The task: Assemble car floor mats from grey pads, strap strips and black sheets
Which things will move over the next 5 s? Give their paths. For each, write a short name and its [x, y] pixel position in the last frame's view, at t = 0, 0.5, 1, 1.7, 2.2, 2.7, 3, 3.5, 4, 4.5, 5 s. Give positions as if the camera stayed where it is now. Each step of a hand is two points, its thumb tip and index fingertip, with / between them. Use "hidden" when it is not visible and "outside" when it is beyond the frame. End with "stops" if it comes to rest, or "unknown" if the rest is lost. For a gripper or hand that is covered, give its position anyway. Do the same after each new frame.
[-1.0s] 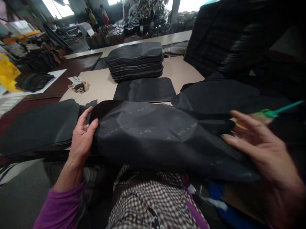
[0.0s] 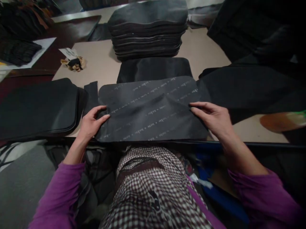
black lining sheet with printed lettering: [151, 111] [148, 116] [148, 117] [144, 121] [143, 120] [147, 119] [148, 121] [147, 119] [148, 119] [148, 122] [149, 119]
left hand: [109, 116]/[106, 107] [111, 118]/[110, 112] [110, 119]/[110, 113] [111, 120]/[113, 112] [111, 120]/[111, 113] [107, 118]/[106, 113] [109, 119]/[110, 114] [109, 120]/[110, 115] [105, 112]/[103, 104] [126, 107]/[124, 97] [113, 107]/[107, 98]
right hand: [192, 110]/[192, 104] [184, 118]/[184, 110] [184, 120]/[184, 112] [185, 119]/[184, 111] [185, 119]/[184, 112] [183, 123]/[178, 117] [183, 125]/[178, 120] [183, 124]/[177, 120] [193, 116]/[187, 113] [166, 105]/[168, 94] [170, 105]/[171, 91]

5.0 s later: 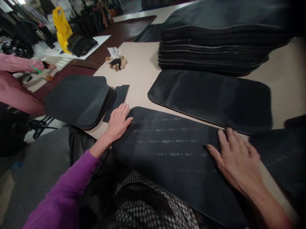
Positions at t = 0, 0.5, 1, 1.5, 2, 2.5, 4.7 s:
black lining sheet with printed lettering: [172, 153] [184, 154] [173, 150] [170, 150] [168, 150] [161, 161] outside
left hand: [134, 120]/[131, 107] [165, 179]/[163, 146] [135, 153]/[130, 134] [129, 173]/[133, 160] [138, 170]/[152, 170] [119, 168]/[122, 159] unknown
right hand: [210, 147]/[220, 128] [209, 146]/[222, 127] [224, 144]/[235, 128] outside/[254, 215] [184, 221]/[175, 198] outside/[215, 216] [83, 199]/[89, 188]

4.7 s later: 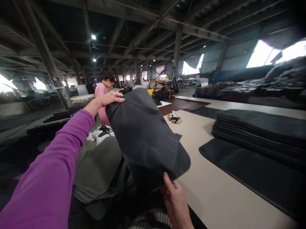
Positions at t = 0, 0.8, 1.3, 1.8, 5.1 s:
black lining sheet with printed lettering: [146, 134] [262, 180] [269, 180] stops
plain black mat sheet: [151, 127] [151, 127] [151, 127] [148, 127] [226, 205]
left hand: [126, 101]/[127, 100] [213, 140]/[209, 141] [187, 140]/[187, 134] [161, 135]/[160, 136] [222, 219]/[229, 204]
right hand: [166, 174]/[161, 175] outside unknown

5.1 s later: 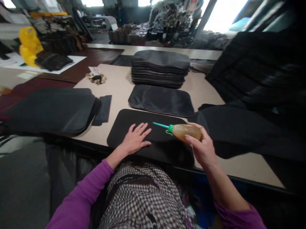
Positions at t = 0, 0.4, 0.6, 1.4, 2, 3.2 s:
amber glue bottle with green nozzle: [185, 132] [129, 134] [124, 135] [133, 114] [189, 125] [233, 189]
left hand: [150, 144]/[151, 131] [151, 149]/[149, 135] [149, 149]/[149, 137] [153, 151]/[151, 136] [152, 150]/[152, 136] [151, 150]/[152, 136]
right hand: [184, 135]/[187, 125] [127, 139]/[131, 126] [122, 140]/[123, 128] [131, 117]/[133, 108] [183, 126]/[192, 118] [228, 191]/[239, 182]

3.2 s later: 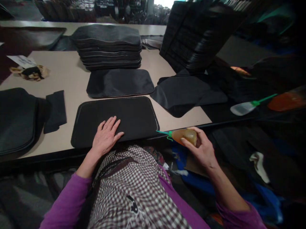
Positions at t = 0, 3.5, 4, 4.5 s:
left hand: [123, 133]/[121, 120] [10, 219]/outside [0, 226]/[1, 224] [1, 220]/outside

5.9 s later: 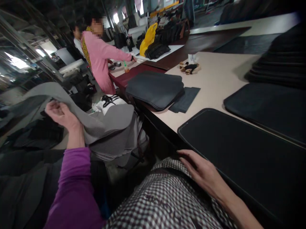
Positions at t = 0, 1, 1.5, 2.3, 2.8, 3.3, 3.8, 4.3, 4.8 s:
plain grey foam pad: hidden [157, 118] [208, 140] outside outside outside outside [281, 165] [302, 178]
right hand: [183, 161]/[178, 153] [180, 152]/[181, 134] unknown

